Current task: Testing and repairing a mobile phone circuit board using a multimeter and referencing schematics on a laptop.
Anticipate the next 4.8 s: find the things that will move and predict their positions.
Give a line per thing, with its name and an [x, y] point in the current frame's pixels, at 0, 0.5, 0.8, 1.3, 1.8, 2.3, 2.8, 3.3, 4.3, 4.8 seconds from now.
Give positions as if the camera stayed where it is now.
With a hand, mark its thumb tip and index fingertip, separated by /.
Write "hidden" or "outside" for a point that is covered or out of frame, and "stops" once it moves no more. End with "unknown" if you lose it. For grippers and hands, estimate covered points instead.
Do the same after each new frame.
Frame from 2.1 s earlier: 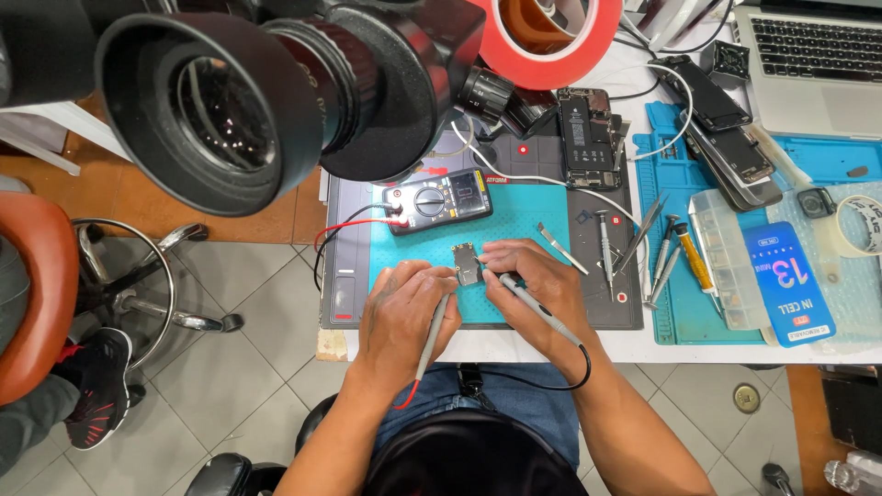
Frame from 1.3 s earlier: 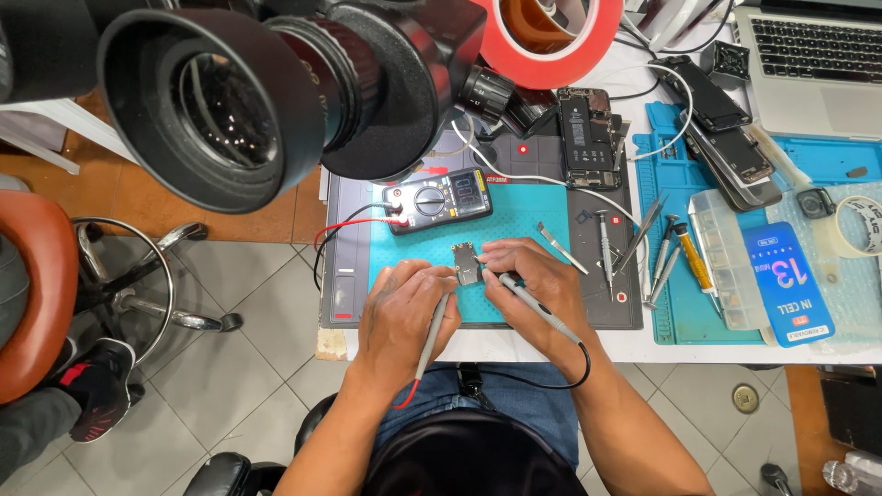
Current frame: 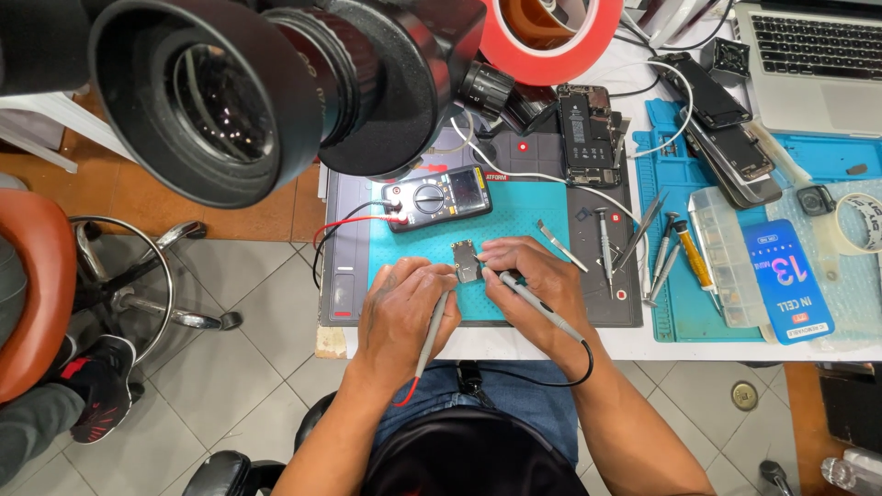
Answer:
grey multimeter probe with black lead: [540, 306] [540, 306] [541, 306] [542, 305] [538, 304] [539, 307] [555, 296] [549, 276] stops
right hand: [484, 267]/[488, 270] [483, 268]/[487, 272] [483, 267]/[488, 272] [485, 266]/[489, 269] [481, 267]/[487, 269] [483, 269]/[492, 273] [545, 246]/[544, 238] [663, 192]/[672, 163] [793, 86]/[791, 63] [793, 84]/[790, 65]

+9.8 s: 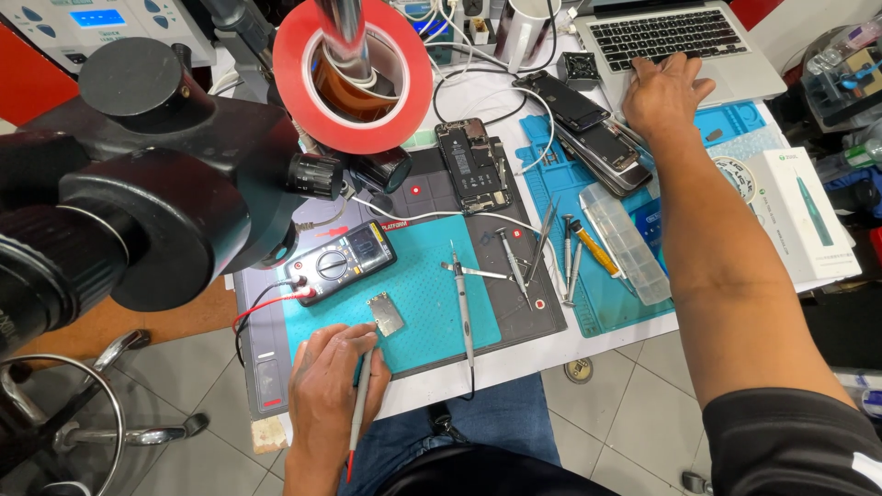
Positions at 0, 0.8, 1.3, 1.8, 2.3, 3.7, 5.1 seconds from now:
right hand: [640, 74]/[629, 66] [640, 74]/[630, 66] [640, 79]/[629, 66] [636, 75]/[629, 64] [628, 75]/[647, 49] [627, 75]/[631, 64] [628, 73]/[630, 63]

